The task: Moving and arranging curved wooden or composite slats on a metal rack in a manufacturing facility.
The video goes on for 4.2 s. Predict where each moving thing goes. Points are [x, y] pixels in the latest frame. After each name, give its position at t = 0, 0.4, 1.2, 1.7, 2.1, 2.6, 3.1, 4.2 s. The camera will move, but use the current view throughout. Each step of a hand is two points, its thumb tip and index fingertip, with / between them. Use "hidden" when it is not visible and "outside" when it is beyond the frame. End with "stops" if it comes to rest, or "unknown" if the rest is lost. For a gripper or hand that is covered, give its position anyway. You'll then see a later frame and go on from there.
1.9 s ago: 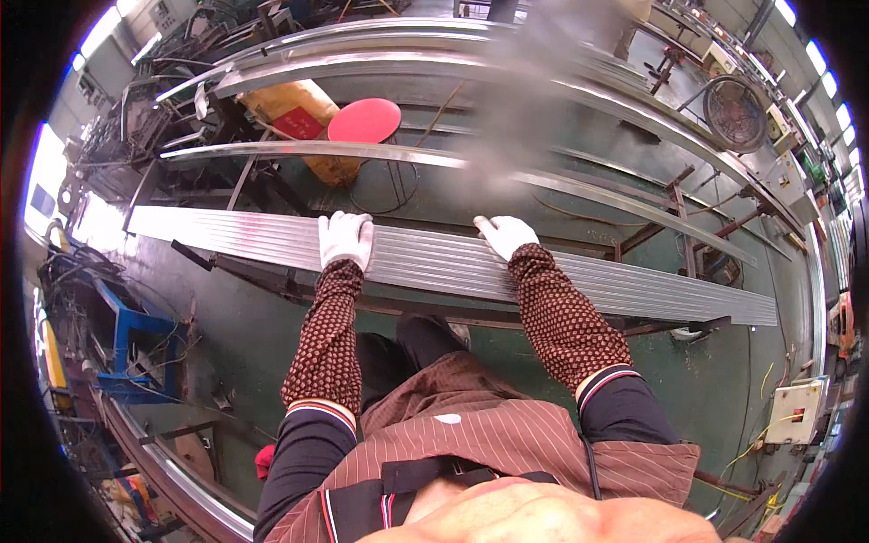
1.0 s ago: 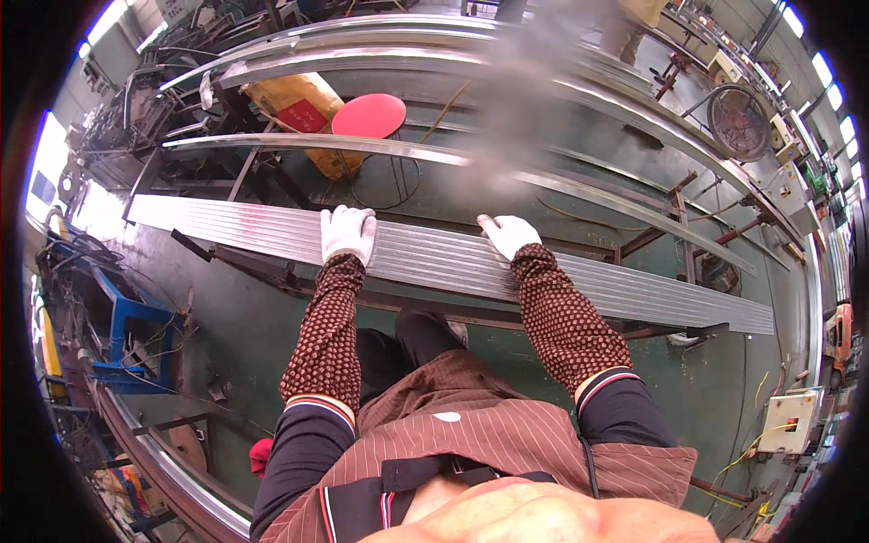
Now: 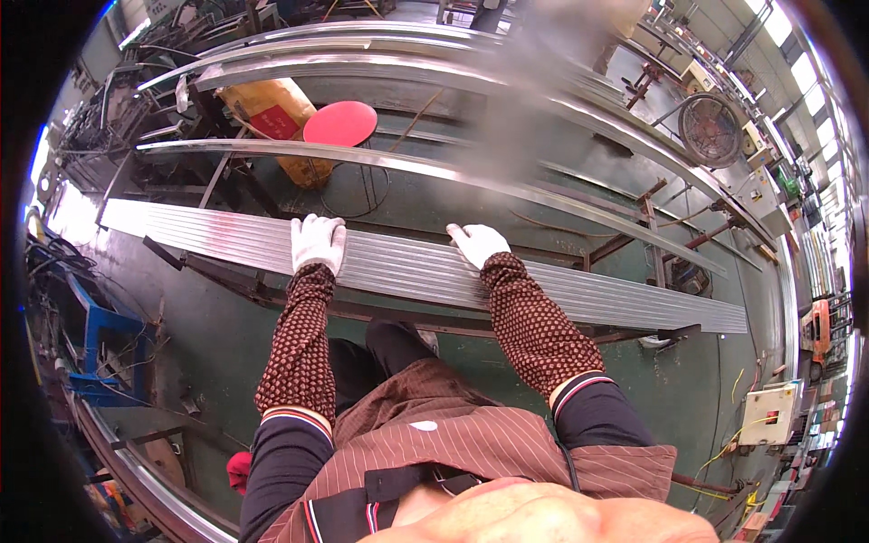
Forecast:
right hand: [450, 225]/[461, 245] [448, 226]/[461, 246] [449, 227]/[460, 247] [449, 226]/[461, 247] [448, 226]/[461, 247] [450, 226]/[462, 248] [452, 226]/[464, 248] [458, 189]/[465, 157]

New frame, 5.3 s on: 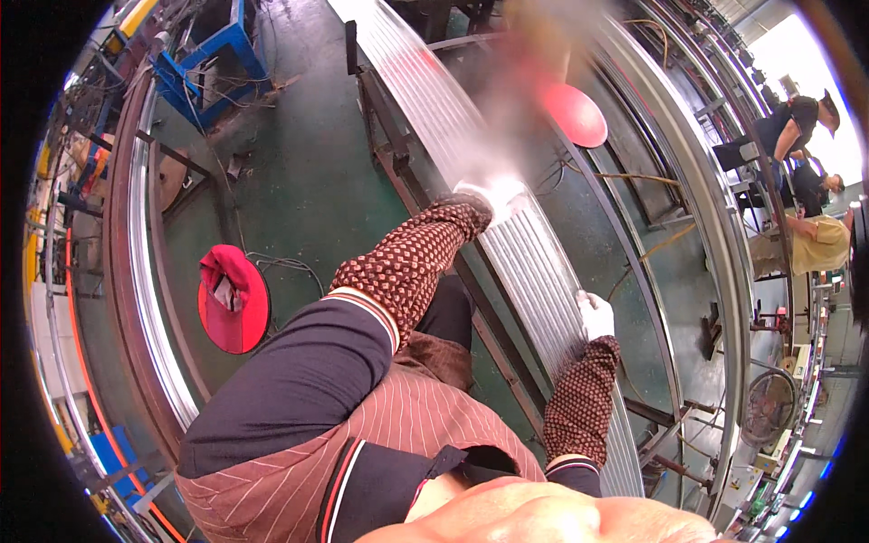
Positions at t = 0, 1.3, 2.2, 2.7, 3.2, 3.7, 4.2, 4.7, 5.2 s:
long silver metal slat: hidden [592, 232] [570, 259] [567, 261] [558, 268] hidden hidden hidden hidden
left hand: [521, 203]/[517, 196] [527, 205]/[522, 197] [529, 205]/[523, 195] [526, 192]/[538, 173] [513, 197]/[523, 180] stops
right hand: [579, 291]/[578, 296] [611, 315]/[628, 309] [601, 305]/[601, 312] [595, 304]/[587, 320] [589, 301]/[575, 324] [585, 299]/[572, 325] [594, 292]/[579, 318] stops

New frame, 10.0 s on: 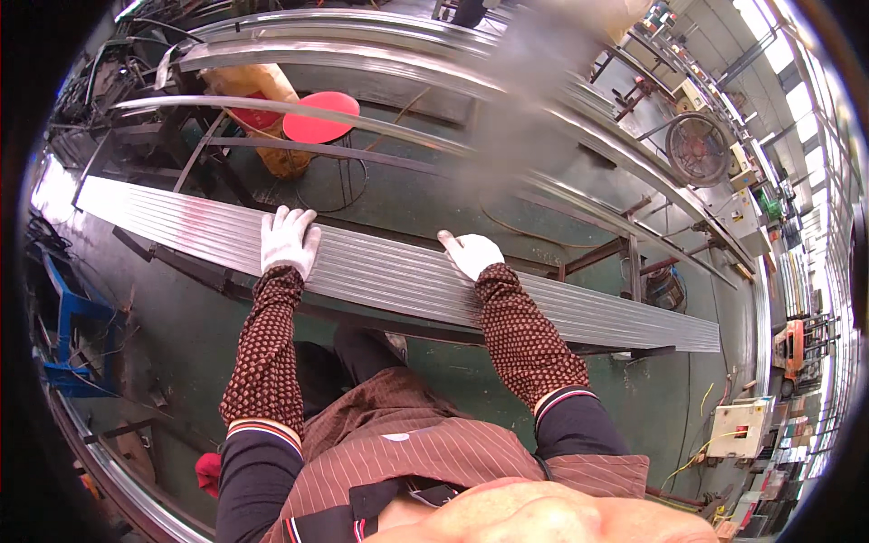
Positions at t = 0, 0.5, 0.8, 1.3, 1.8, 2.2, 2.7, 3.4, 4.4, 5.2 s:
long silver metal slat: [414, 137] [414, 137] [414, 137] [401, 179] [409, 219] [403, 232] [381, 233] stops
right hand: [440, 232]/[456, 260] [442, 234]/[458, 262] [436, 230]/[447, 230] [467, 213]/[470, 190] [494, 234]/[497, 236] [469, 242]/[474, 249] [459, 225]/[465, 229] [454, 239]/[467, 244] [444, 241]/[460, 245] [445, 241]/[461, 245]

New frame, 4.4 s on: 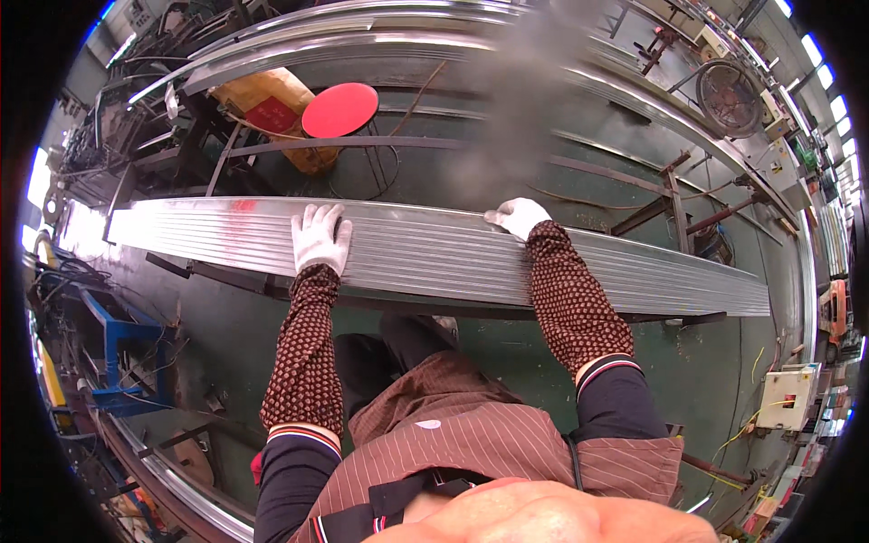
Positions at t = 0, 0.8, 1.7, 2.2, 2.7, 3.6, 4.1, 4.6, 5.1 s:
left hand: [347, 223]/[338, 207] [346, 224]/[338, 208] [349, 223]/[340, 206] [349, 223]/[339, 207] [347, 223]/[337, 206] [348, 223]/[339, 206] [344, 223]/[334, 206] [336, 221]/[329, 205] [327, 214]/[323, 199]

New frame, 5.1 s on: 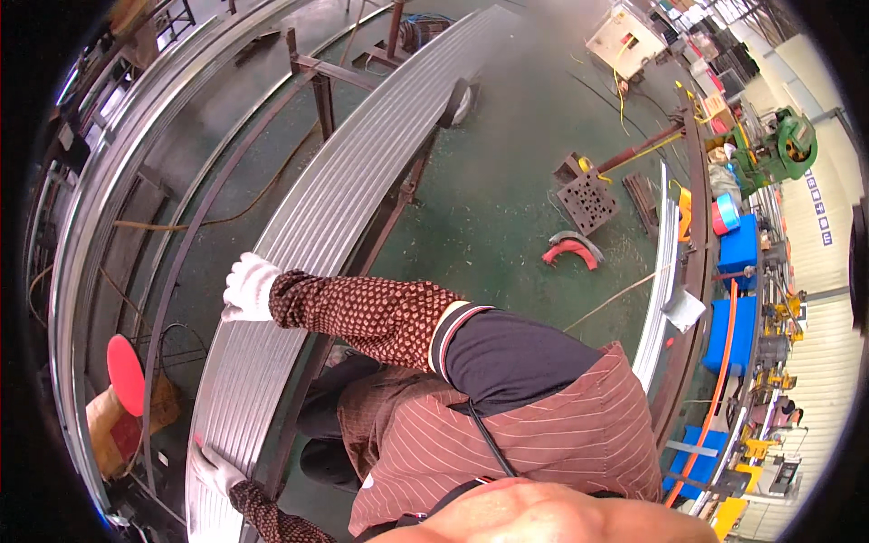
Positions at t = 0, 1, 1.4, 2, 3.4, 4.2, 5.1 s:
long silver metal slat: hidden [167, 336] [171, 333] [172, 331] [173, 327] [202, 315] [205, 339]
right hand: [229, 318]/[244, 301] [214, 300]/[206, 277] [211, 295]/[191, 274] [210, 291]/[192, 273] [208, 272]/[210, 269] [276, 202]/[269, 199] [230, 275]/[221, 257]

